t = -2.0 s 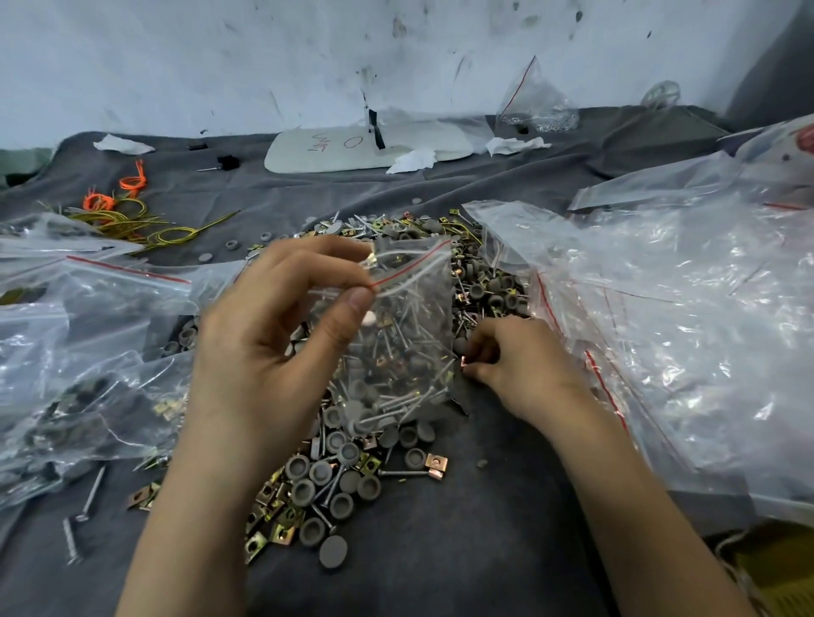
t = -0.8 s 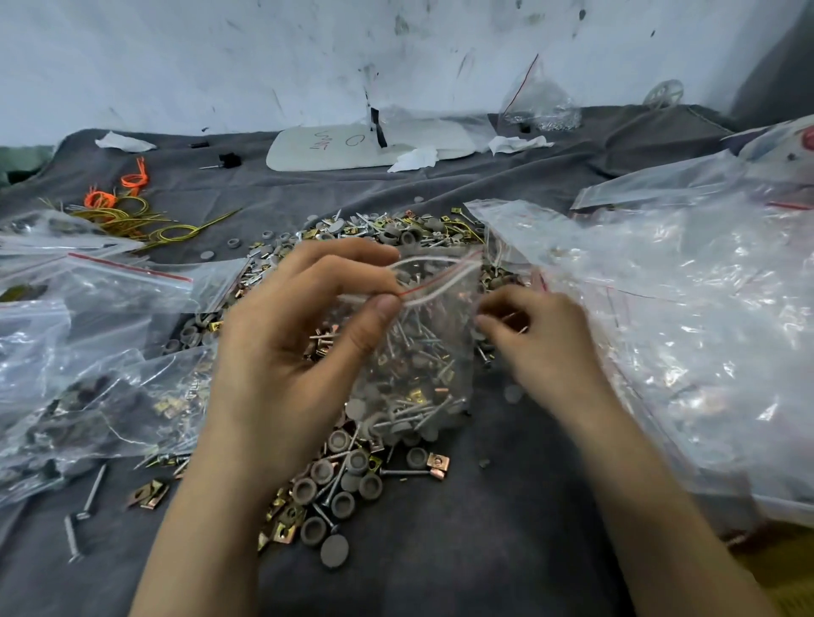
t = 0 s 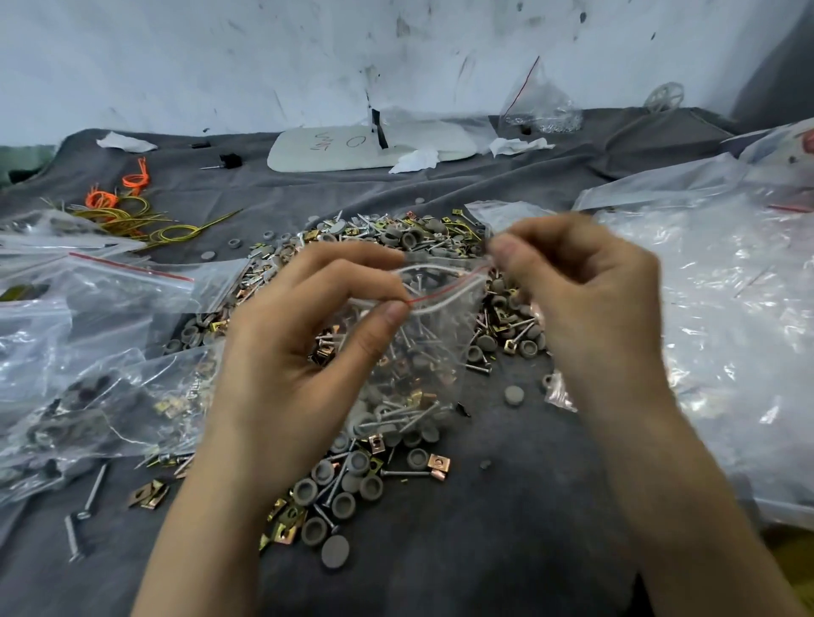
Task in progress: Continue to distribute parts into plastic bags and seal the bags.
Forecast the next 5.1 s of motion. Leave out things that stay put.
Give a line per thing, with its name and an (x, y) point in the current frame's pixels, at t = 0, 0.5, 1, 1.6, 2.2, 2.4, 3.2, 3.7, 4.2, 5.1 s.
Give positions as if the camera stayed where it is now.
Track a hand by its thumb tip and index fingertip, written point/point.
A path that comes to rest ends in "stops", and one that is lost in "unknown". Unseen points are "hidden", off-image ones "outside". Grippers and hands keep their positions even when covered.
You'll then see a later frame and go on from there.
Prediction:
clear zip bag with red stripe: (413, 350) (412, 345) (380, 333) (398, 346) (419, 354) (385, 331) (382, 323) (434, 361) (400, 339) (431, 370)
left hand: (401, 300)/(417, 296) (394, 292)/(409, 285) (349, 279)/(362, 288) (387, 292)/(403, 288) (406, 304)/(422, 303) (356, 280)/(366, 264) (349, 277)/(367, 285) (416, 304)/(434, 305) (363, 283)/(383, 276) (422, 309)/(438, 315)
right hand: (490, 240)/(496, 234) (463, 294)/(465, 299) (443, 377)/(433, 366) (481, 278)/(489, 268) (525, 244)/(522, 221) (439, 358)/(421, 359) (453, 317)/(455, 327) (494, 243)/(471, 217) (440, 391)/(433, 376) (461, 258)/(465, 224)

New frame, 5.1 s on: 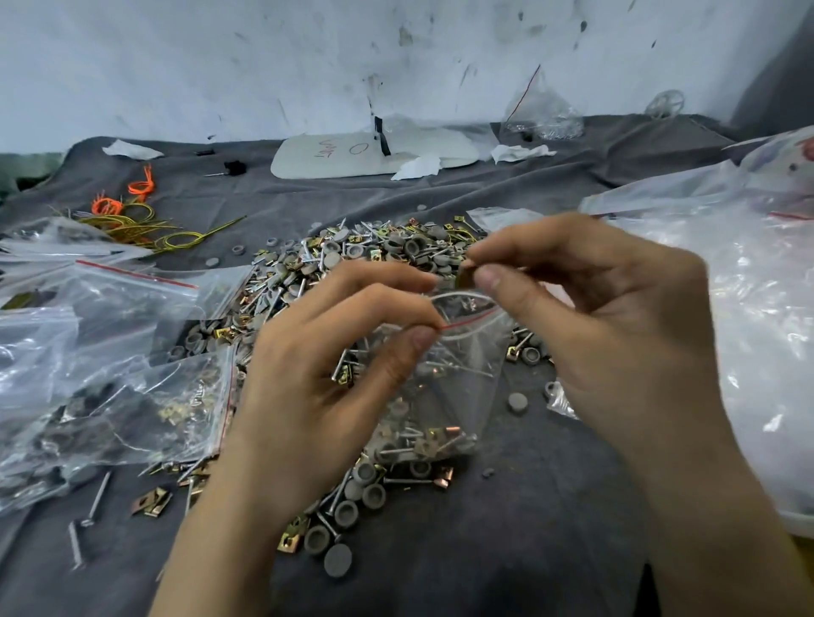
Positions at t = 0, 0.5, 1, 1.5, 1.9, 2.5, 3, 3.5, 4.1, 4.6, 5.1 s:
clear zip bag with red stripe: (435, 379) (410, 361) (406, 363) (436, 376) (434, 376) (439, 376) (446, 381) (450, 388) stops
left hand: (426, 319)/(442, 324) (384, 302)/(404, 315) (385, 305)/(404, 299) (417, 318)/(432, 319) (414, 311)/(431, 318) (396, 329)/(398, 236) (408, 323)/(411, 247) (425, 333)/(413, 212) (432, 340)/(439, 211) (442, 338)/(446, 339) (430, 350)/(409, 378)
right hand: (465, 268)/(468, 235) (512, 334)/(500, 321) (496, 311)/(493, 306) (460, 290)/(460, 260) (489, 325)/(483, 314) (507, 320)/(501, 312) (493, 327)/(491, 314) (457, 334)/(460, 334) (428, 350)/(438, 343) (434, 350)/(446, 334) (482, 343)/(494, 335)

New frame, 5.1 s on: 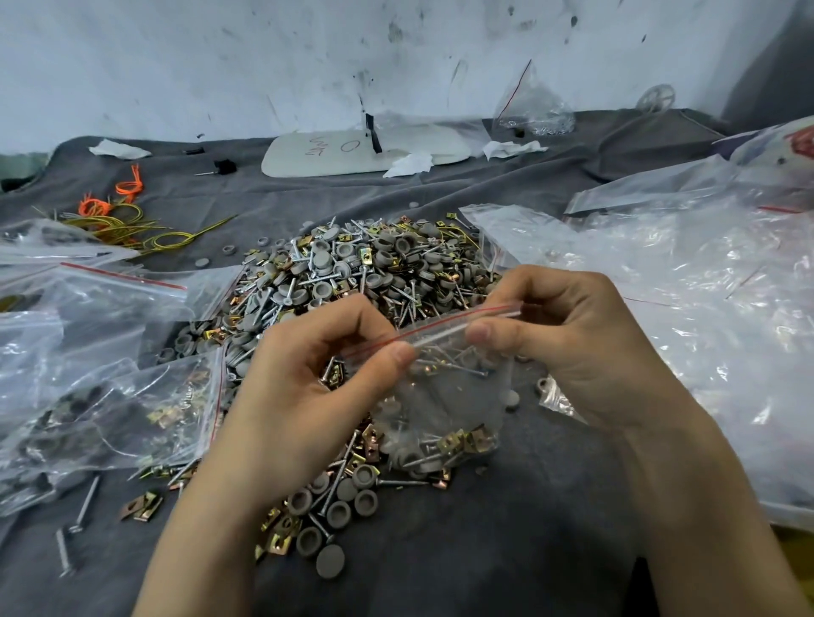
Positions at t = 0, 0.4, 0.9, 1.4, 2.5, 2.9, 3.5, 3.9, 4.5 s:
clear zip bag with red stripe: (443, 392) (456, 372) (489, 321) (479, 320) (418, 296) (434, 287) (433, 285) (426, 282) (432, 286)
left hand: (418, 350)/(397, 377) (371, 340)/(342, 386) (482, 415)/(472, 340) (468, 372)/(466, 319) (410, 356)/(433, 291) (411, 368)/(421, 295) (408, 378)/(418, 289) (414, 382)/(416, 290) (399, 377)/(418, 294)
right hand: (471, 341)/(482, 333) (526, 307)/(533, 305) (573, 244)/(555, 260) (528, 250)/(452, 292) (470, 313)/(463, 315) (482, 305)/(473, 318) (490, 290)/(478, 319) (489, 295)/(471, 323) (489, 310)/(463, 335)

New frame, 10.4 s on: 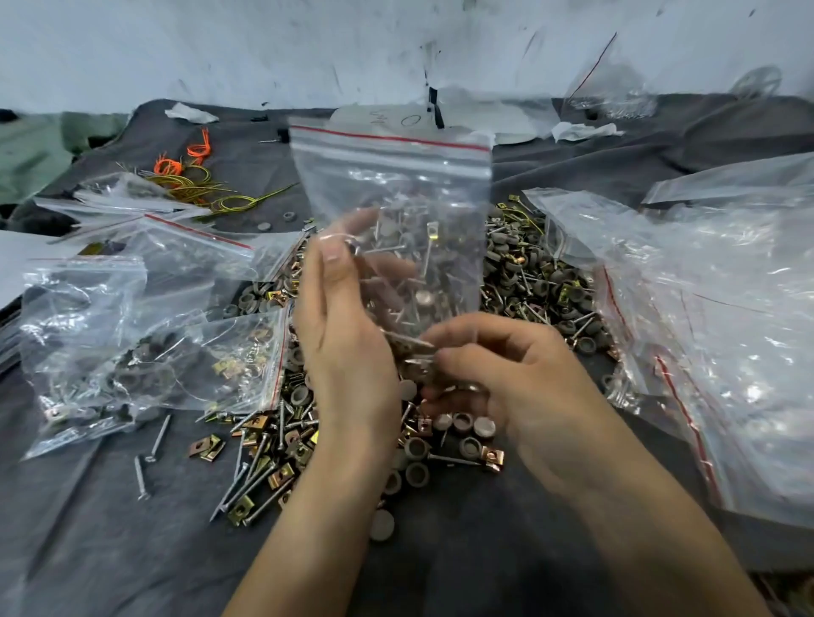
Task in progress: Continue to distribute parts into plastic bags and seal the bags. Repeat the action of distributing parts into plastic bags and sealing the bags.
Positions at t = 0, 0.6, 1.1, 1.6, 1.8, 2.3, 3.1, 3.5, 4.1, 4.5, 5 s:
clear zip bag with red stripe: (397, 242) (512, 208) (541, 229) (556, 227) (554, 228) (540, 248) (520, 229) (404, 224) (189, 269) stops
clear zip bag with red stripe: hidden hidden hidden hidden hidden hidden hidden hidden hidden (729, 286) (592, 324)
left hand: (329, 235)/(379, 212) (480, 348)/(495, 274) (487, 341)/(500, 276) (488, 348)/(507, 276) (483, 345)/(504, 283) (475, 334)/(492, 283) (464, 303)/(497, 286) (340, 239)/(371, 250) (364, 266)/(305, 188) (488, 308)/(511, 268) (523, 358)/(542, 340)
right hand: (419, 366)/(412, 364) (546, 293)/(511, 296) (520, 335)/(504, 315) (528, 311)/(505, 309) (530, 312)/(504, 310) (512, 334)/(494, 319) (565, 290)/(512, 298) (599, 277)/(530, 295) (641, 323)/(627, 315) (752, 240)/(765, 206) (693, 243)/(682, 214)

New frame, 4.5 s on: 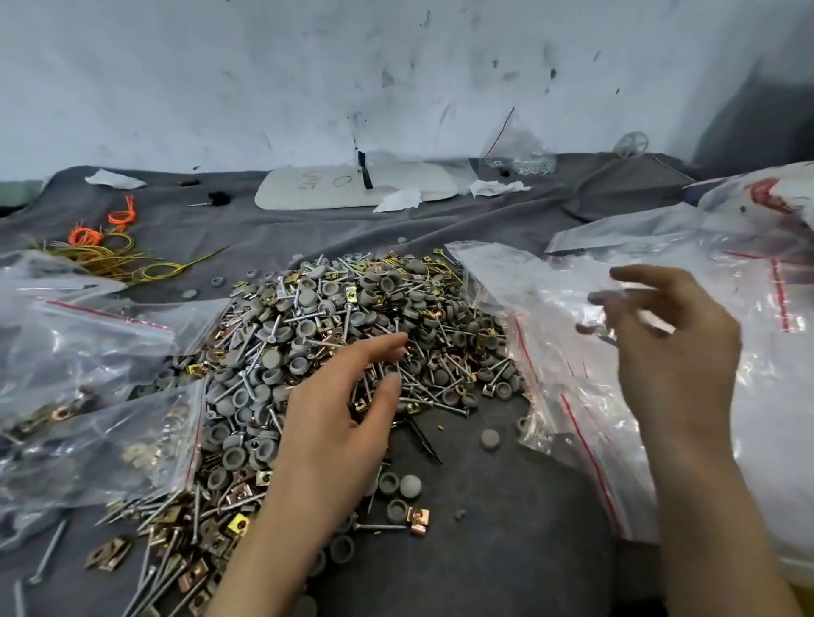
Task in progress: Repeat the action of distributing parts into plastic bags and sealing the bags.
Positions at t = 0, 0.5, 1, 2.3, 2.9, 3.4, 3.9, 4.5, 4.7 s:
clear zip bag with red stripe: (598, 333) (486, 381) (448, 378) (479, 496) (453, 571) (391, 436) (406, 458) (484, 504) (469, 472)
long silver screw: hidden hidden hidden hidden hidden hidden hidden (437, 395) (432, 419)
left hand: (398, 370)/(413, 333) (427, 419)/(444, 399) (366, 361)/(376, 366) (451, 424)/(442, 470) (532, 512)/(475, 517) (293, 394)/(286, 401) (323, 415)/(328, 410) (420, 433)/(420, 440) (392, 418)/(405, 423)
right hand: (609, 294)/(611, 267) (556, 304)/(546, 279) (540, 333)/(533, 340) (471, 409)/(494, 416) (470, 426)/(466, 432) (440, 395)/(428, 377) (440, 376)/(432, 361) (437, 357)/(423, 351) (473, 330)/(462, 334)

